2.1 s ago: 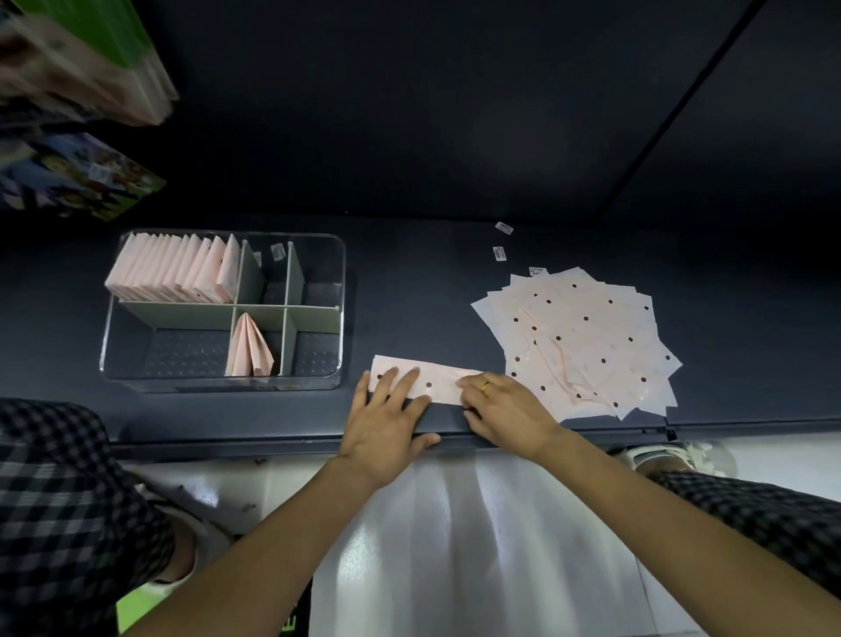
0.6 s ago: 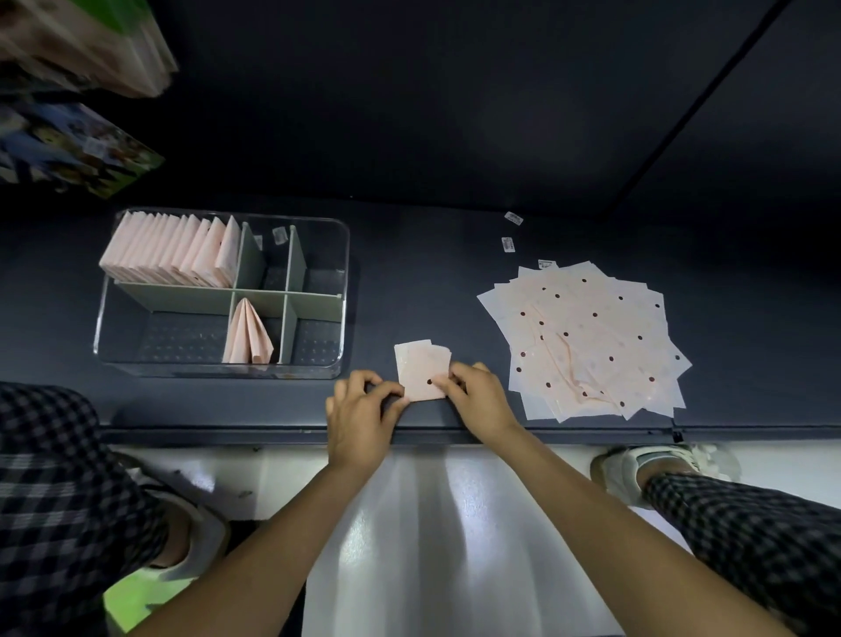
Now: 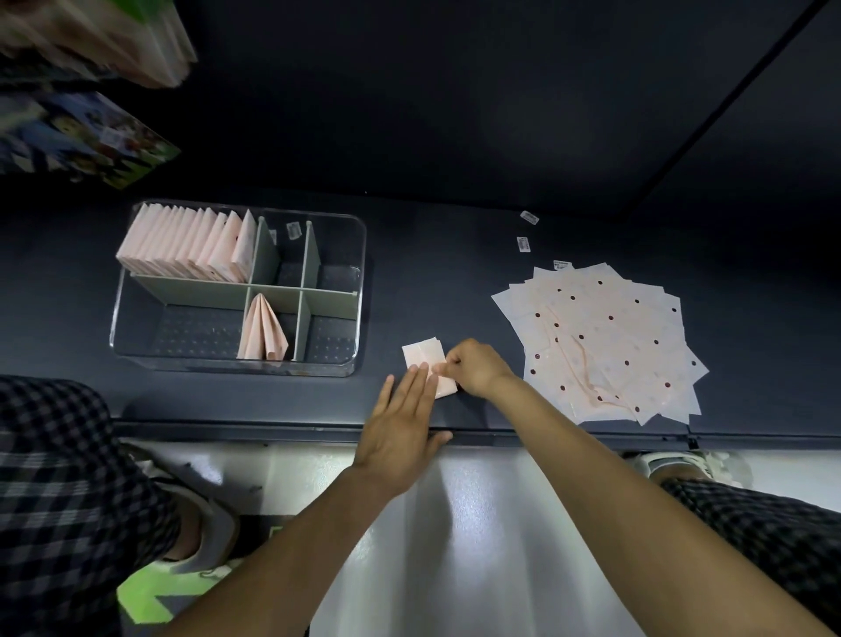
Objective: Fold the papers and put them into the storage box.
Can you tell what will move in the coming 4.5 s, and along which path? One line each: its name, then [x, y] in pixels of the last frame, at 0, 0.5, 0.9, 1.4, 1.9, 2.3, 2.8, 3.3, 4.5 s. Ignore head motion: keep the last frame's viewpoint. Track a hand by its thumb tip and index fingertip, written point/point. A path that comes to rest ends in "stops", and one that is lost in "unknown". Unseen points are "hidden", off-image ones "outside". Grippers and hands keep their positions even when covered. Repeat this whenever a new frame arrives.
pink polka-dot paper: [428, 364] [427, 377] [428, 375] [438, 414] [427, 438] [365, 396] [282, 309] [262, 320] [281, 326]
left hand: [450, 423]/[433, 364] [453, 447]/[453, 381] [450, 435]/[450, 393] [422, 422]/[407, 400] [413, 446]/[398, 433] [341, 359]/[349, 337] [250, 324]/[250, 325] [240, 324]/[250, 313] [414, 417]/[423, 403]
right hand: [433, 364]/[458, 377] [424, 355]/[411, 344] [434, 354]/[436, 344] [452, 394]/[458, 389] [448, 424]/[453, 421] [374, 396]/[383, 406] [288, 312]/[294, 317] [264, 323]/[262, 345] [614, 397]/[615, 395]

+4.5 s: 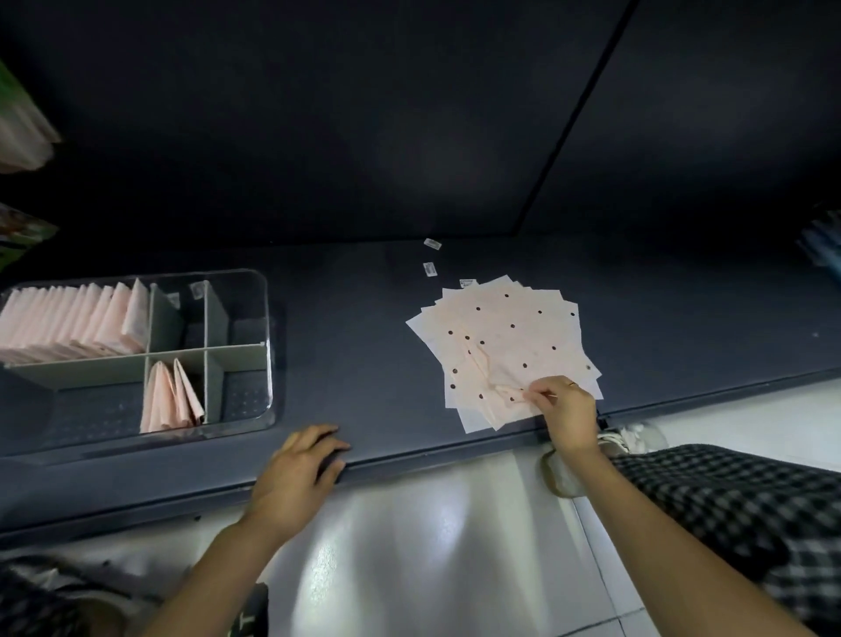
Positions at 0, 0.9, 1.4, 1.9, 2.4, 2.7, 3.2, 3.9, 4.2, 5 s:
pink polka-dot paper: [522, 347] [384, 427] [373, 423] [368, 426] [371, 423] [372, 401] [364, 406] [356, 406] [376, 421] [383, 413]
left hand: [341, 455]/[350, 439] [341, 431]/[346, 445] [362, 469]/[363, 442] [355, 501]/[363, 445] [334, 480]/[330, 448] [326, 415]/[315, 379] [382, 468]/[373, 410] [368, 455]/[358, 433] [347, 459]/[351, 448] [394, 472]/[381, 414]
right hand: [529, 396]/[530, 394] [427, 436]/[417, 419] [417, 396]/[425, 406] [399, 439]/[405, 420] [434, 447]/[411, 424] [412, 389]/[433, 396] [393, 400]/[396, 376] [382, 442]/[383, 441] [374, 468]/[372, 432] [387, 422]/[395, 425]

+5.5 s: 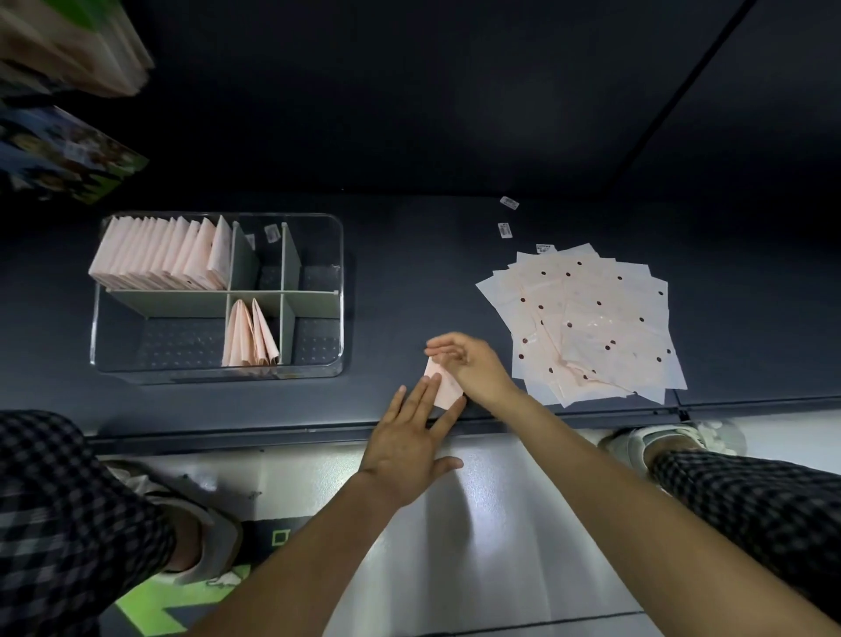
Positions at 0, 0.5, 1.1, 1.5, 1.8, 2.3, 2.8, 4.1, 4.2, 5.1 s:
pink polka-dot paper: [445, 384] [444, 395] [354, 349] [283, 316] [265, 317] [251, 326] hidden [267, 330] stops
pink polka-dot paper: [602, 324] [602, 324] [602, 324] [602, 324] [602, 324] [602, 324] [602, 324] [461, 361] [443, 372] [430, 378]
left hand: [464, 450]/[462, 388] [435, 409]/[425, 372] [309, 341]/[309, 328] [262, 347]/[262, 344] [245, 347]/[242, 343] [234, 342]/[236, 330] [279, 331]/[276, 323] [432, 424]/[442, 383] [422, 424]/[413, 419] [371, 365]/[370, 381]
right hand: [438, 359]/[426, 348] [449, 373]/[451, 372] [371, 354]/[373, 355] [298, 321]/[297, 324] [279, 317]/[279, 321] [262, 319]/[272, 322] [448, 338]/[437, 332] [442, 397]/[445, 405] [428, 399]/[435, 413] [480, 357]/[493, 374]

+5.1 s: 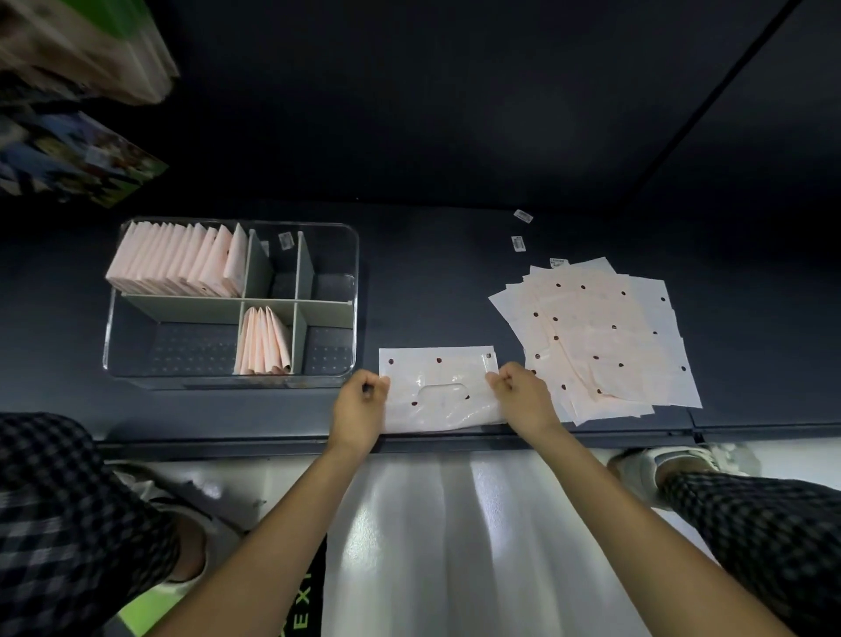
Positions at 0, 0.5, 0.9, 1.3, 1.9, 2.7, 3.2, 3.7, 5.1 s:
pink polka-dot paper: [440, 390] [444, 384] [443, 384] [442, 386] [440, 387] [448, 375] [452, 372] [447, 373] [444, 378]
left hand: [383, 377]/[382, 393] [438, 431]/[431, 387] [435, 474]/[439, 413] [438, 464]/[446, 409] [392, 433]/[383, 436] [403, 379]/[397, 360] [445, 392]/[438, 348] [448, 429]/[454, 374] [437, 427]/[430, 398]
right hand: [493, 372]/[506, 390] [496, 363]/[507, 384] [499, 360]/[506, 383] [461, 452]/[461, 418] [507, 436]/[505, 427] [501, 362]/[503, 367] [490, 351]/[495, 364] [490, 351]/[495, 364] [465, 421]/[467, 417]

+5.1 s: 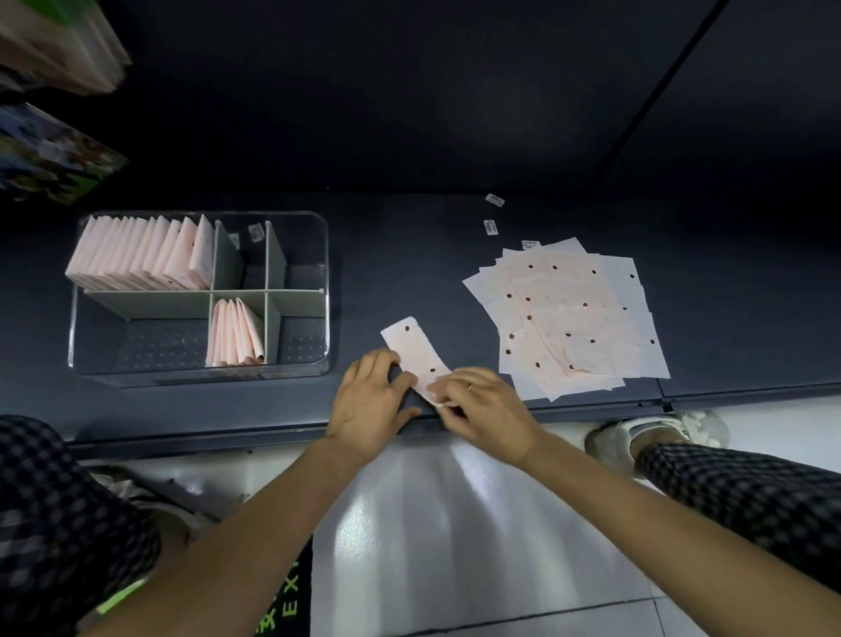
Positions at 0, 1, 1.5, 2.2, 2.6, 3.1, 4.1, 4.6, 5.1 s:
pink polka-dot paper: [420, 361] [425, 355] [425, 361] [423, 375] [409, 372] [319, 324] [251, 318] [257, 330] [257, 330]
left hand: [415, 410]/[408, 382] [447, 412]/[437, 353] [451, 440]/[446, 373] [422, 444]/[418, 399] [398, 384]/[391, 359] [265, 332]/[251, 316] [249, 364]/[239, 342] [243, 360]/[235, 336] [402, 407]/[410, 381]
right hand: [441, 401]/[443, 398] [438, 361]/[444, 379] [446, 333]/[439, 334] [424, 354]/[422, 349] [425, 367]/[432, 368] [321, 324]/[329, 331] [247, 320]/[264, 333] [334, 340]/[325, 335] [573, 368]/[576, 358]

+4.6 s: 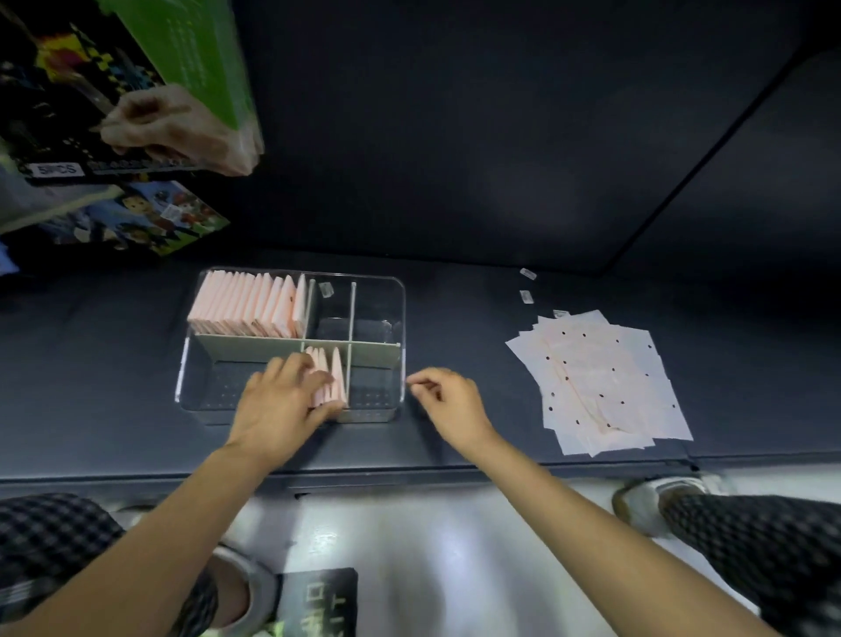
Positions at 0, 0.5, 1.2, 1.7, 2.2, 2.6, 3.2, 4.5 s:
pink polka-dot paper: [591, 384] [594, 386] [591, 394] [475, 431] [471, 427] [461, 432] stops
left hand: [337, 403]/[326, 381] [475, 455]/[476, 431] [480, 464]/[480, 439] [482, 467]/[472, 471] [441, 451]/[447, 454] [456, 453]/[445, 444] [459, 519]/[469, 453] [415, 507]/[438, 486]
right hand: [416, 389]/[406, 385] [614, 428]/[614, 419] [604, 409]/[598, 409] [500, 436]/[503, 442] [522, 418]/[530, 427] [499, 406]/[517, 421] [502, 404]/[512, 417] [493, 473]/[481, 432]

